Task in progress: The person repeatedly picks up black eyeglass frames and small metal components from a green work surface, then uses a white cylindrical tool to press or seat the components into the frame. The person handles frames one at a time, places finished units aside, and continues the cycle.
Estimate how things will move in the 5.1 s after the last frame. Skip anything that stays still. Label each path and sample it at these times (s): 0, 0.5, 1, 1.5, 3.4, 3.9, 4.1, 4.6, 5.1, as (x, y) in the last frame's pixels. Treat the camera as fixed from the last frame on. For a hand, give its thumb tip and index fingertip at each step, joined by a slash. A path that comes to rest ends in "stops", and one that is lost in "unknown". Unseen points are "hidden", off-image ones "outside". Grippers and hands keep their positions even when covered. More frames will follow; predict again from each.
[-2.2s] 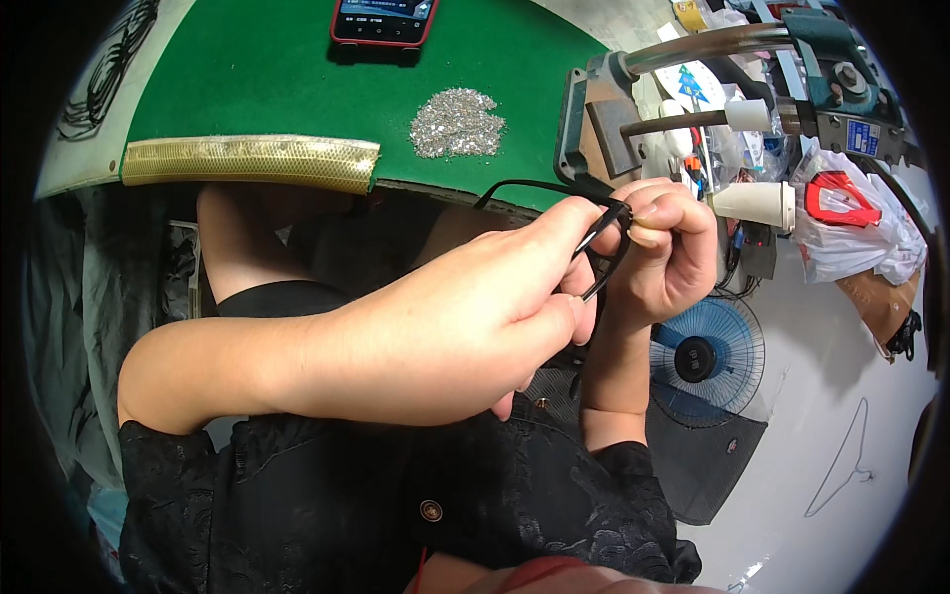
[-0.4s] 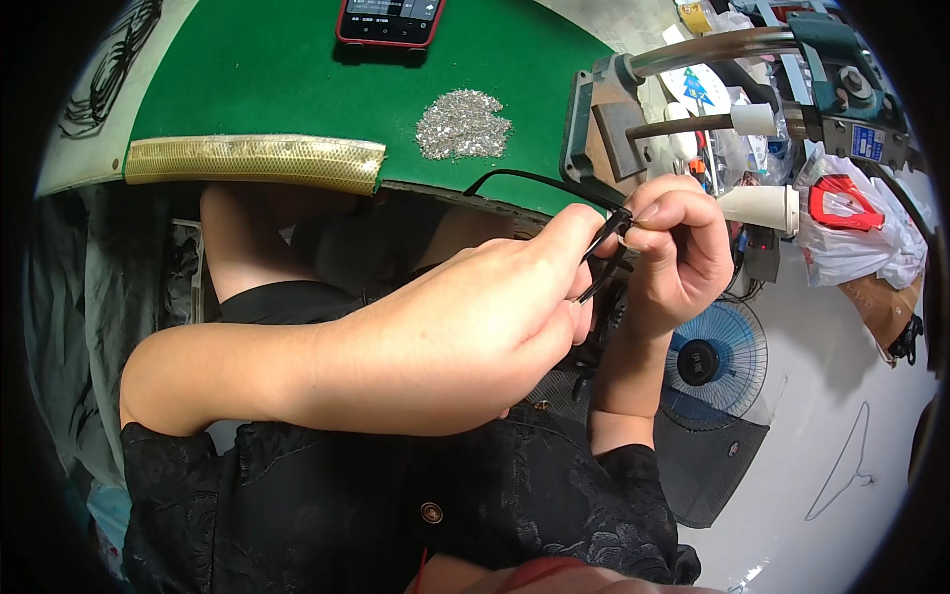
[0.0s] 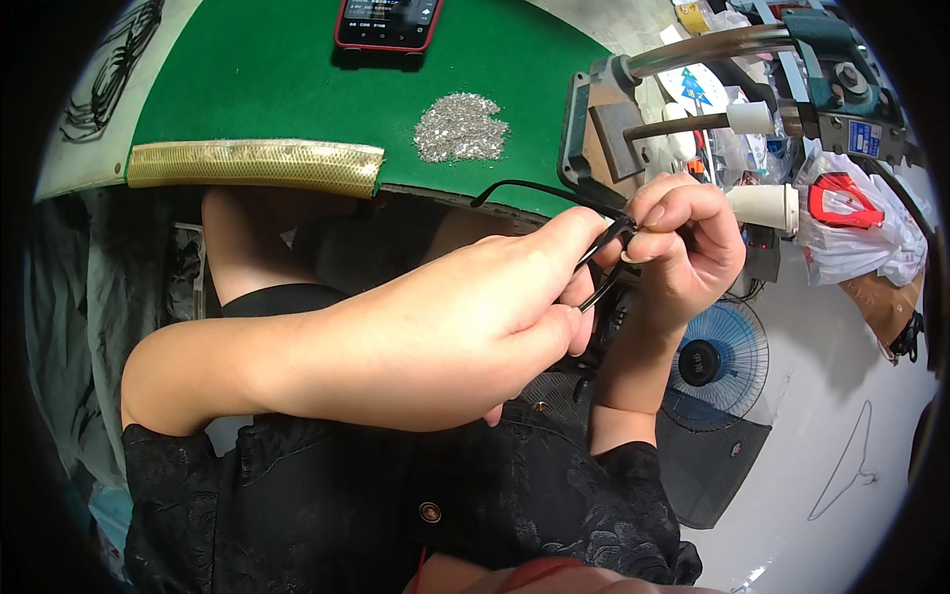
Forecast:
black eyeglass frame: (598, 264) (608, 261) (705, 151) (739, 149) (735, 172) (699, 130) (613, 122) (85, 126) (129, 53)
left hand: (573, 318)/(595, 263) (635, 290)/(632, 251) (743, 134)/(733, 121) (768, 136)/(764, 134) (756, 140)/(757, 133) (683, 148)/(693, 128) (569, 151)/(587, 126) unknown
right hand: (617, 229)/(649, 223) (659, 199)/(675, 186) (705, 185)/(696, 176) (700, 209)/(692, 202) unknown

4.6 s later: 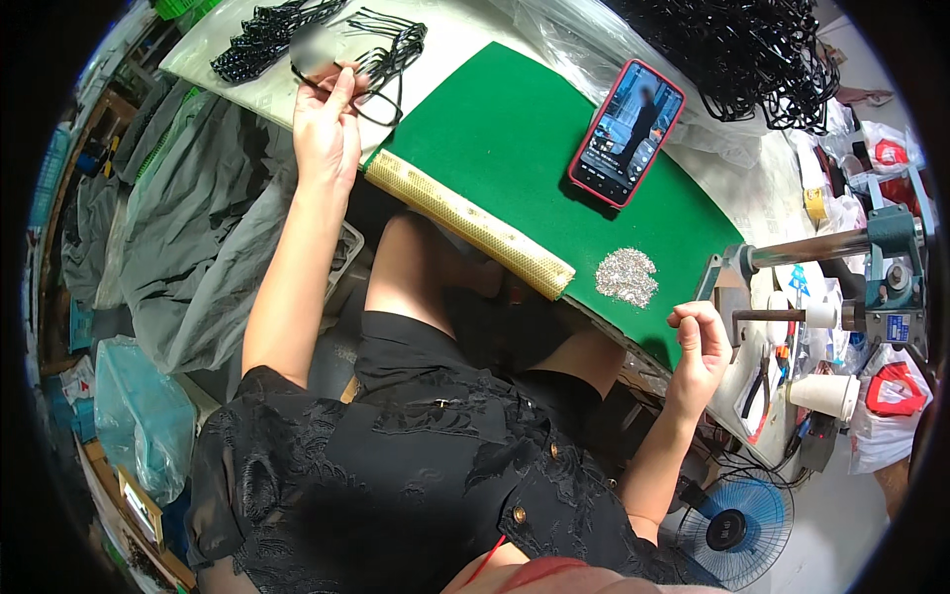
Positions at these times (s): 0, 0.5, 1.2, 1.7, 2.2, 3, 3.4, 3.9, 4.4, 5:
black eyeglass frame: (347, 92) (401, 63) hidden hidden hidden hidden hidden hidden hidden hidden
small stack of black eyeglass frames: (386, 50) (386, 50) (429, 34) outside hidden hidden hidden hidden hidden hidden
black eyeglass frame: hidden hidden hidden hidden hidden hidden hidden (349, 115) (530, 11) (453, 163)
black eyeglass frame: hidden hidden hidden hidden hidden hidden hidden (472, 82) (484, 98) (484, 98)
black eyeglass frame: hidden hidden hidden hidden hidden hidden hidden (551, 99) (579, 125) (579, 125)
left hand: (349, 76)/(339, 66) (408, 93)/(377, 34) (417, 84)/(421, 51) outside outside outside outside (453, 107)/(453, 100) (543, 17)/(549, 18) (451, 50)/(456, 93)
right hand: (682, 316)/(677, 314) (673, 325)/(668, 323) (668, 318)/(665, 317) (671, 321)/(669, 325) (672, 331)/(669, 336) (669, 334)/(668, 341) (664, 333)/(665, 334) (666, 304)/(667, 304) (665, 306)/(669, 304) (655, 325)/(659, 313)

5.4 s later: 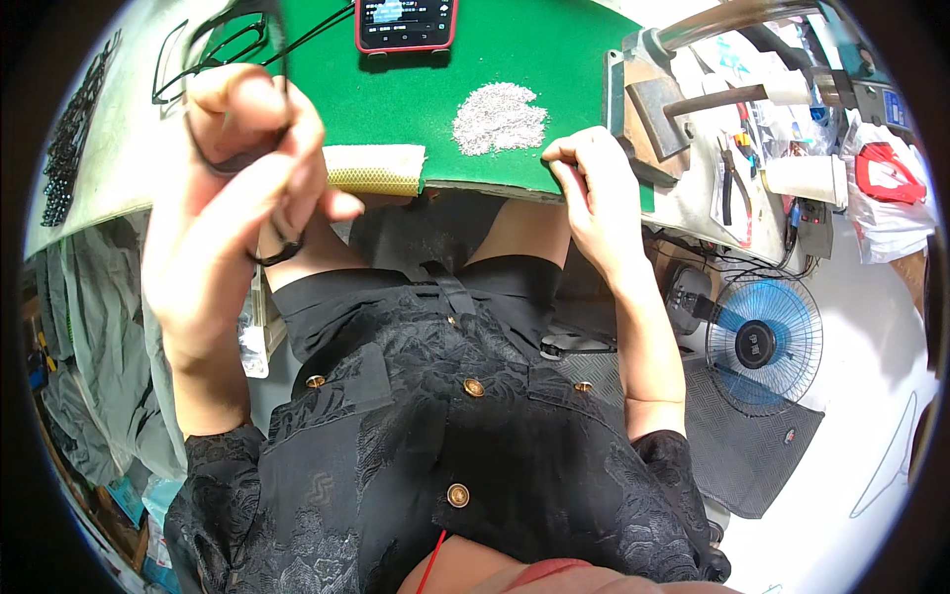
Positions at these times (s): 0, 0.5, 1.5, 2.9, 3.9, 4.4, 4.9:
black eyeglass frame: (249, 156) (394, 148) (599, 226) (606, 233) (601, 230) (600, 231) (611, 230)
left hand: (280, 151)/(279, 102) (397, 179)/(419, 108) (594, 258)/(616, 202) (608, 270)/(625, 225) (602, 257)/(619, 211) (608, 257)/(620, 207) (621, 254)/(634, 205)
right hand: (560, 164)/(557, 154) (556, 165)/(561, 157) (670, 180)/(653, 179) (678, 196)/(660, 186) (679, 191)/(658, 179) (673, 190)/(668, 175) (667, 179)/(685, 167)

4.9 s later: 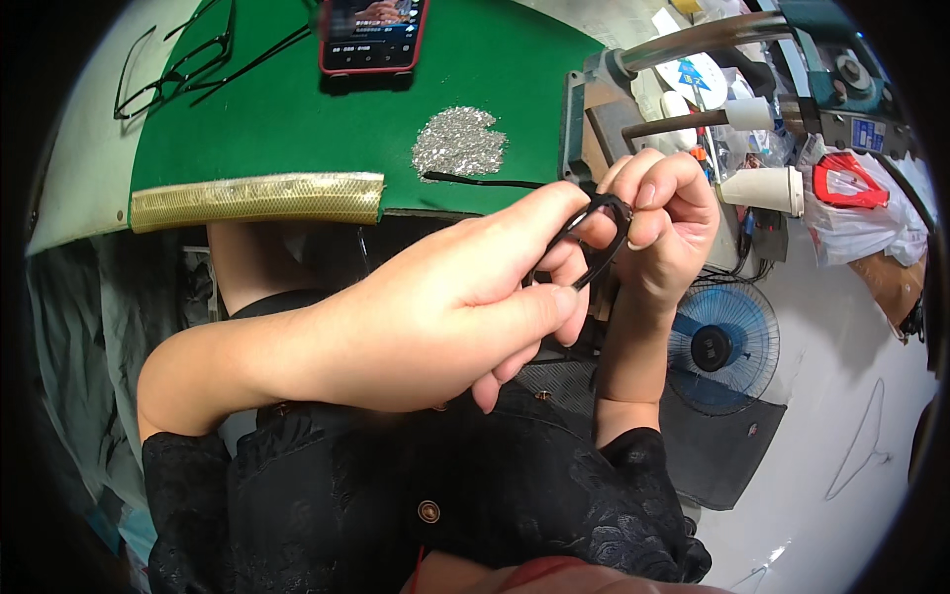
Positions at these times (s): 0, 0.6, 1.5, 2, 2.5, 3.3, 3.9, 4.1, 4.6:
black eyeglass frame: (570, 261) (721, 150) (738, 169) (742, 177) (731, 148) (391, 133) (125, 251) (168, 187) (347, 162)
left hand: (581, 291)/(593, 236) (762, 127)/(743, 101) (759, 143)/(755, 127) (768, 154)/(764, 138) (752, 135)/(750, 126) (302, 99)/(410, 19) (56, 196)/(101, 207) (199, 179)/(229, 53) (352, 212)/(381, 103)
right hand: (627, 209)/(644, 196) (708, 184)/(687, 175) (838, 222)/(817, 204) unknown

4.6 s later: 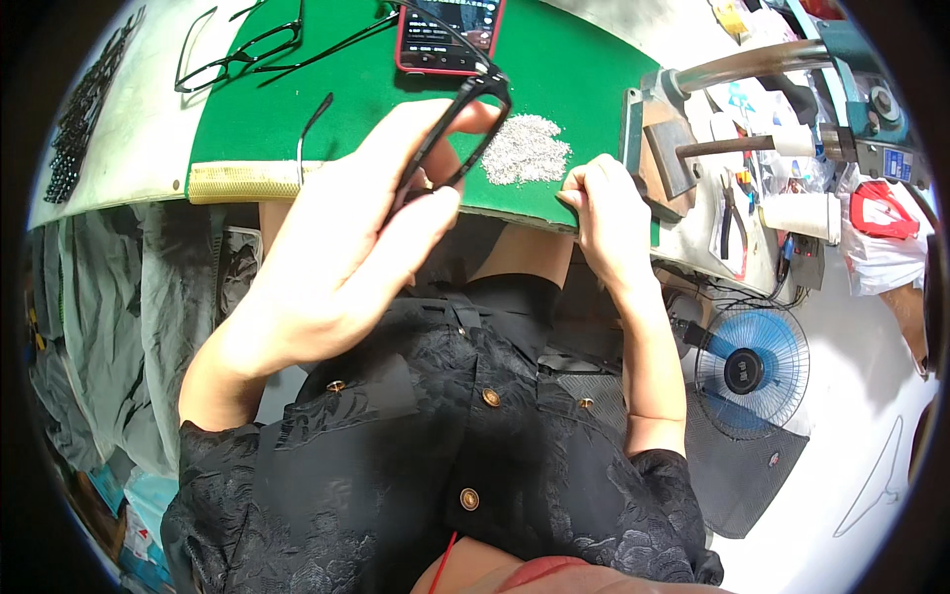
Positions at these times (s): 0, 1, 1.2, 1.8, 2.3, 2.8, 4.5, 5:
black eyeglass frame: (438, 156) (643, 263) (642, 264) (646, 277) (647, 278) (651, 286) (623, 274) (621, 269)
left hand: (442, 202)/(471, 105) (622, 309)/(637, 243) (622, 311)/(634, 249) (624, 324)/(640, 267) (626, 324)/(642, 272) (622, 335)/(645, 284) (650, 302)/(659, 258) (647, 298)/(658, 251)
right hand: (560, 193)/(575, 188) (690, 223)/(678, 215) (688, 225)/(675, 217) (701, 239)/(683, 227) (692, 238)/(684, 227) (693, 248)/(702, 238) (678, 327)/(680, 179) (672, 317)/(681, 169)

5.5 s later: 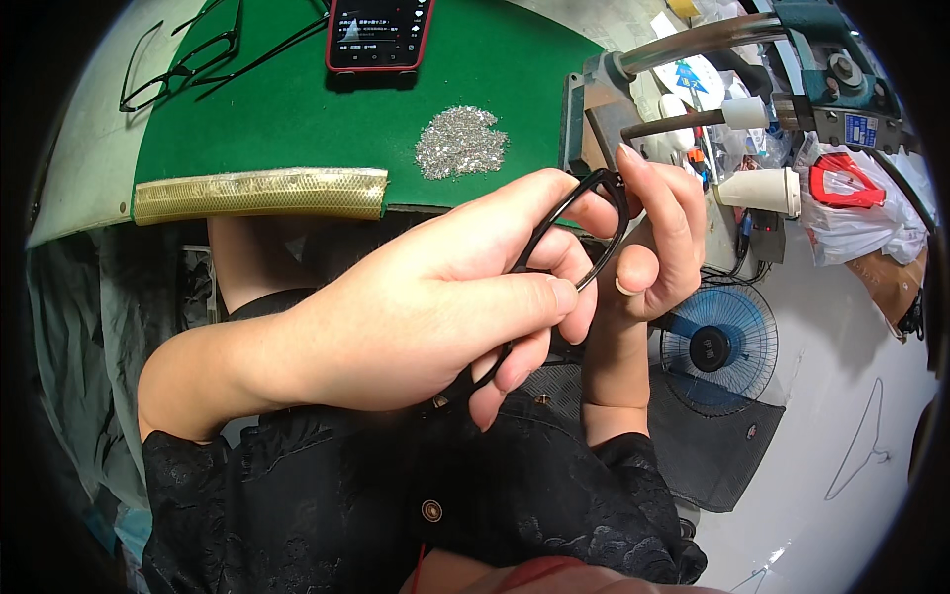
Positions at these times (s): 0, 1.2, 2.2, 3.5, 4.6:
black eyeglass frame: (555, 255) (558, 251) (429, 257) (508, 269) (550, 272)
left hand: (588, 284)/(602, 234) (591, 274)/(604, 226) (456, 299)/(476, 214) (533, 305)/(552, 240) (544, 311)/(569, 248)
right hand: (621, 304)/(621, 148) (692, 222)/(626, 118) (498, 86)/(466, 68) (569, 105)/(568, 120) (603, 202)/(594, 194)

